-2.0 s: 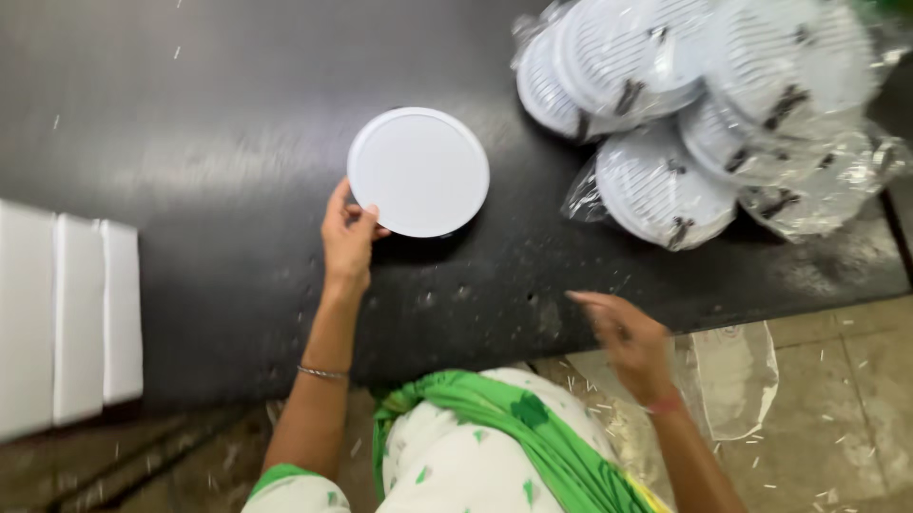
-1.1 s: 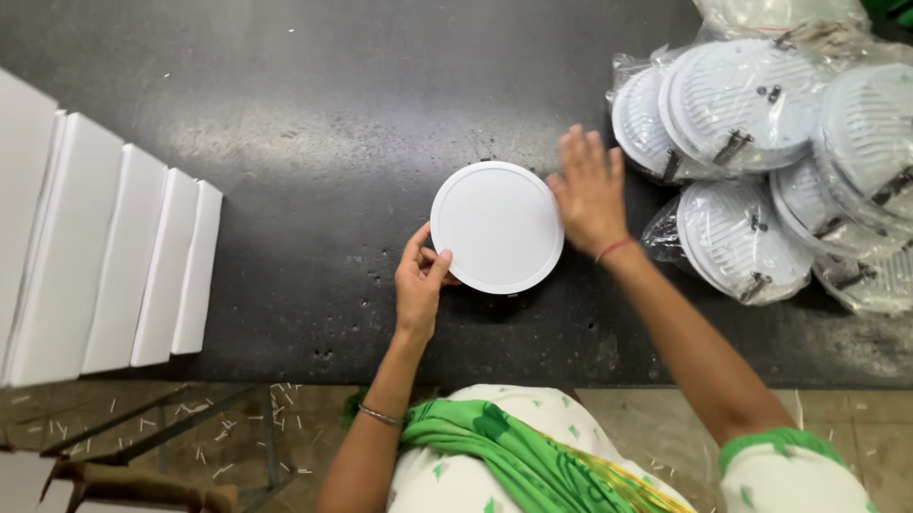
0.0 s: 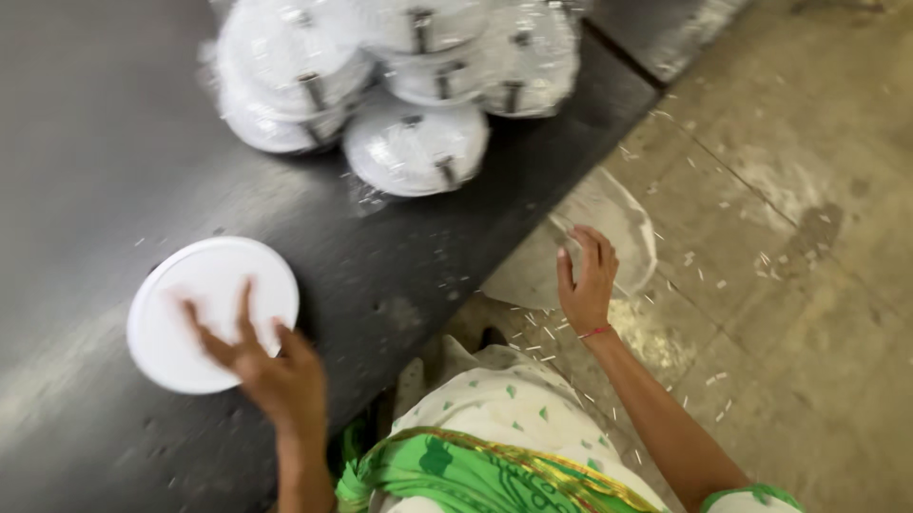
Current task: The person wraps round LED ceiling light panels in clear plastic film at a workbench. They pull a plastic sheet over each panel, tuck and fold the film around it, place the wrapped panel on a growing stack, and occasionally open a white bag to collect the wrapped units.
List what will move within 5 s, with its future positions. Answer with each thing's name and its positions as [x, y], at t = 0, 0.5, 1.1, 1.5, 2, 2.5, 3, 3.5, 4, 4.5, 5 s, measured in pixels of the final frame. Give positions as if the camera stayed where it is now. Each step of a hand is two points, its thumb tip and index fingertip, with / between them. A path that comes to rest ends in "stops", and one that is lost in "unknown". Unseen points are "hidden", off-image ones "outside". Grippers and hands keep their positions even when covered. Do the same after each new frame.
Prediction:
clear plastic bag: hidden hidden hidden hidden [648, 219] [733, 198] [560, 218] [189, 357] [94, 383] [93, 371] [61, 330]
white woven sack: [585, 249] [602, 248] [651, 304] [698, 338] [591, 245] stops
left hand: [274, 318]/[254, 284] [617, 250]/[605, 220] [674, 278]/[700, 241] [733, 229]/[767, 188] [665, 209]/[652, 164] [695, 215]/[654, 136] [437, 223]/[440, 229] [107, 437]/[133, 421] [25, 434]/[42, 429] outside/[11, 422] outside/[17, 395]
right hand: [556, 253]/[569, 228] [596, 326]/[600, 314] [670, 293]/[667, 285] [652, 278]/[643, 263] [654, 194]/[657, 188] [793, 168]/[791, 157] [644, 118]/[644, 113] [243, 223]/[265, 220] [134, 219]/[141, 229] [119, 282]/[159, 282] [99, 261]/[74, 266]

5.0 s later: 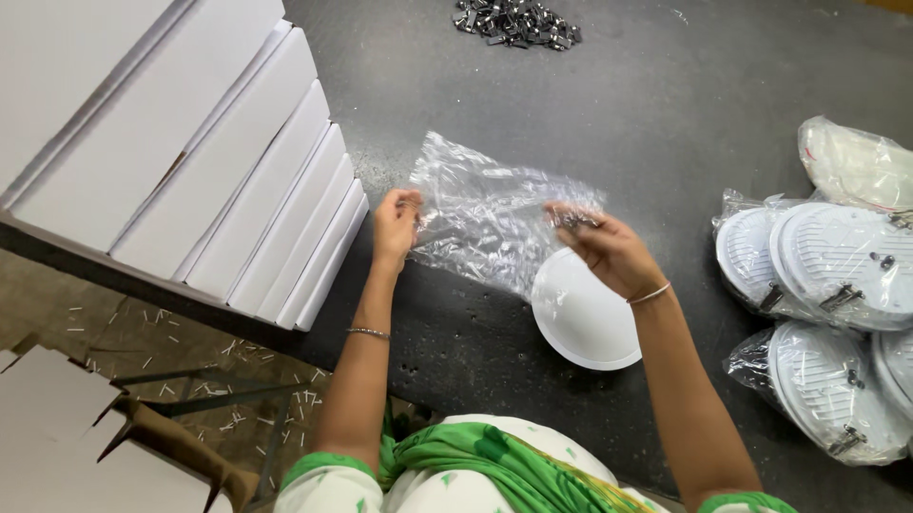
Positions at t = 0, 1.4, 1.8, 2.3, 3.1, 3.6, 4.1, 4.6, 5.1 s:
round white LED panel: [592, 306] [592, 306] [597, 303] [651, 291] [589, 316] [599, 283] [596, 274] [595, 259] [606, 254]
clear plastic bag: [496, 214] [476, 200] [475, 195] [476, 199] [537, 243] [622, 222] [608, 247] [609, 266] [624, 260]
left hand: [417, 192]/[420, 202] [490, 175]/[464, 138] [543, 253]/[529, 196] [549, 221]/[547, 206] [639, 293]/[652, 260] [625, 289]/[625, 266] [634, 314]/[648, 279] [615, 365]/[649, 279] [629, 297]/[653, 293]
right hand: [584, 223]/[564, 206] [596, 272]/[604, 252] [578, 364]/[584, 321] [742, 309]/[725, 303] [674, 336]/[653, 333] [661, 319]/[646, 306] [660, 311]/[647, 297] [651, 295]/[648, 282] [665, 305]/[651, 300]

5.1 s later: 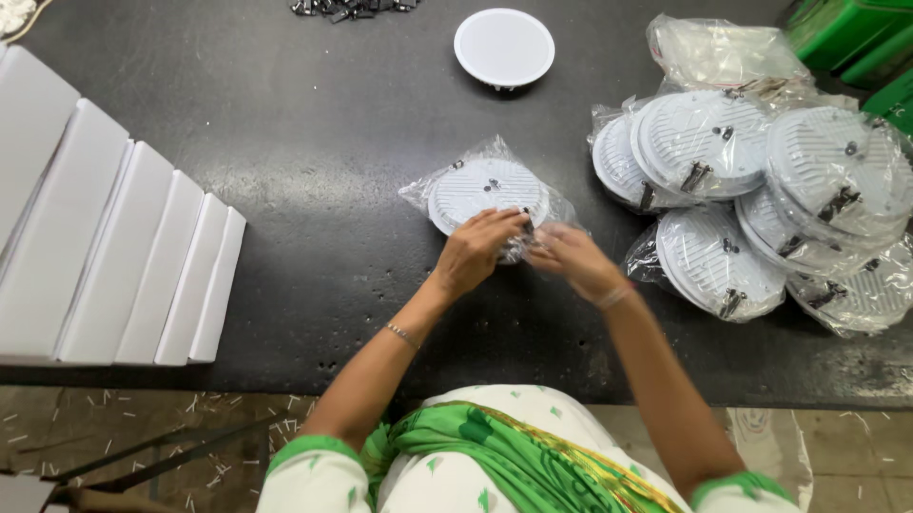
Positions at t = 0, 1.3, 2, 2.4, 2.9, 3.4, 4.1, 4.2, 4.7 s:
round white LED panel: [488, 201] [491, 331] [492, 338] [503, 335] [499, 338] [509, 340] [598, 260] [595, 255] [591, 245]
round white LED panel: [504, 47] [504, 47] [504, 47] [504, 47] [504, 47] [504, 47] [504, 47] [504, 47] [486, 66]
clear plastic bag: [492, 201] [490, 316] [494, 319] [506, 321] [501, 324] [518, 333] [602, 254] [596, 248] [588, 244]
left hand: [502, 234]/[520, 224] [485, 266]/[485, 252] [490, 281]/[480, 215] [496, 280]/[506, 277] [501, 280]/[498, 269] [485, 292]/[516, 279] [498, 149]/[474, 128] [497, 112]/[470, 99] [457, 90]/[444, 66]
right hand: [541, 232]/[531, 231] [502, 277]/[491, 279] [501, 268]/[496, 288] [504, 268]/[498, 285] [508, 271]/[504, 291] [527, 294]/[516, 292] [624, 310]/[631, 305] [622, 308]/[623, 310] [623, 346]/[614, 340]

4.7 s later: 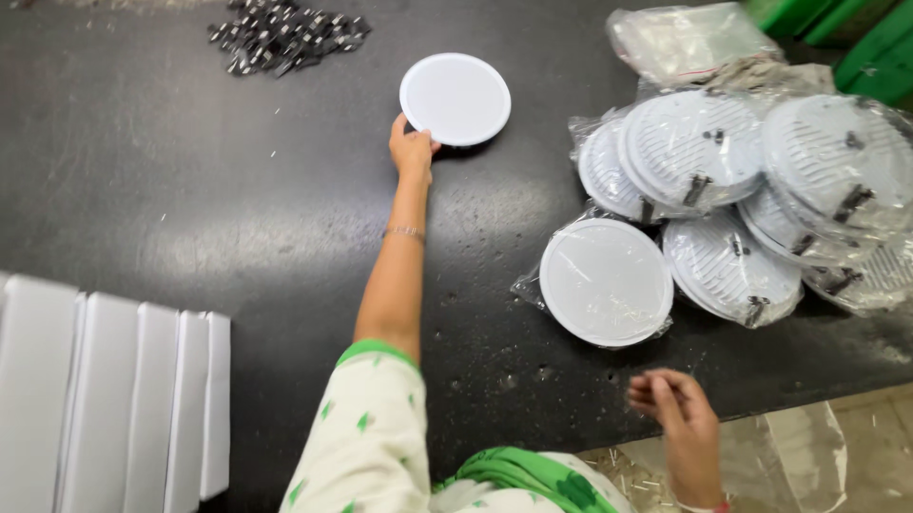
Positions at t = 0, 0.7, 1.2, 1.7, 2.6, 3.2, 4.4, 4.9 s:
round white LED panel: [455, 100] [391, 297] [392, 303] [393, 304] [394, 301] [398, 324] stops
white woven sack: [778, 459] [778, 459] [778, 459] [778, 459] [778, 459] [778, 459] outside outside
left hand: [427, 128]/[409, 104] [295, 355]/[330, 324] [326, 344]/[334, 318] [329, 343]/[332, 318] [332, 345]/[322, 328] [633, 448]/[631, 419] outside outside
right hand: [662, 381]/[649, 374] [357, 383]/[324, 344] [373, 357]/[355, 308] [396, 332]/[389, 278] [471, 288]/[493, 241] [806, 479]/[841, 460] outside [753, 493]/[746, 479]

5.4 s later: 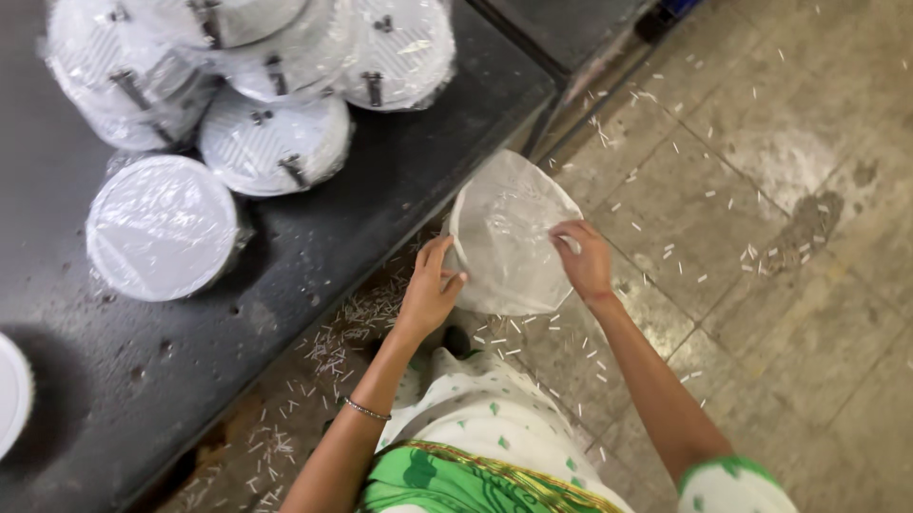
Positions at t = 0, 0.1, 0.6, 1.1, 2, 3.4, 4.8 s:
round white LED panel: [9, 395] [9, 395] [9, 395] [9, 395] [9, 395] [9, 395] [12, 215]
clear plastic bag: [519, 235] [513, 231] [373, 326] [225, 464] [150, 441] [143, 426] outside
white woven sack: [511, 238] [291, 344] stops
left hand: [464, 273]/[452, 232] [458, 261]/[444, 228] [329, 287]/[316, 285] outside/[142, 462] [67, 503]/[69, 502] [210, 376]/[99, 397] outside
right hand: [552, 238]/[552, 231] [564, 241]/[559, 232] [405, 317]/[387, 318] [320, 458]/[289, 464] [112, 451]/[34, 420] [110, 355]/[143, 346] [2, 111]/[21, 135]

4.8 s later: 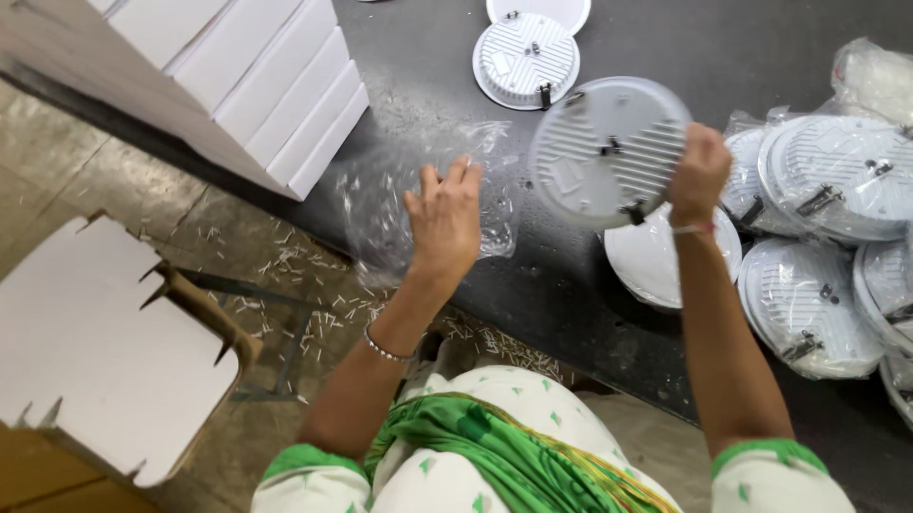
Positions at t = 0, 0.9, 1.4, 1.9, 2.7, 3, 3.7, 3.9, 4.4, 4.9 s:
round white LED panel: [611, 152] [534, 260] [498, 259] [517, 239] [499, 203] [486, 245] [480, 250] [479, 248] [479, 252] [480, 259]
clear plastic bag: [425, 197] [431, 182] [426, 169] [482, 186] [497, 203] [493, 219] [486, 227] [485, 223] [494, 229] [484, 242]
left hand: [463, 198]/[471, 167] [495, 233]/[528, 202] [508, 245]/[536, 215] [523, 284]/[566, 252] [497, 242]/[509, 238] [460, 149]/[472, 165] [481, 157]/[478, 154] [478, 153]/[476, 152] [526, 251]/[514, 156] [498, 202]/[504, 186]
right hand: [699, 124]/[679, 136] [599, 236]/[580, 244] [550, 285]/[543, 275] [568, 279]/[559, 270] [566, 262]/[551, 262] [597, 204]/[581, 201] [521, 201]/[512, 198] [514, 214]/[507, 200] [508, 219]/[509, 192] [515, 206]/[517, 194]

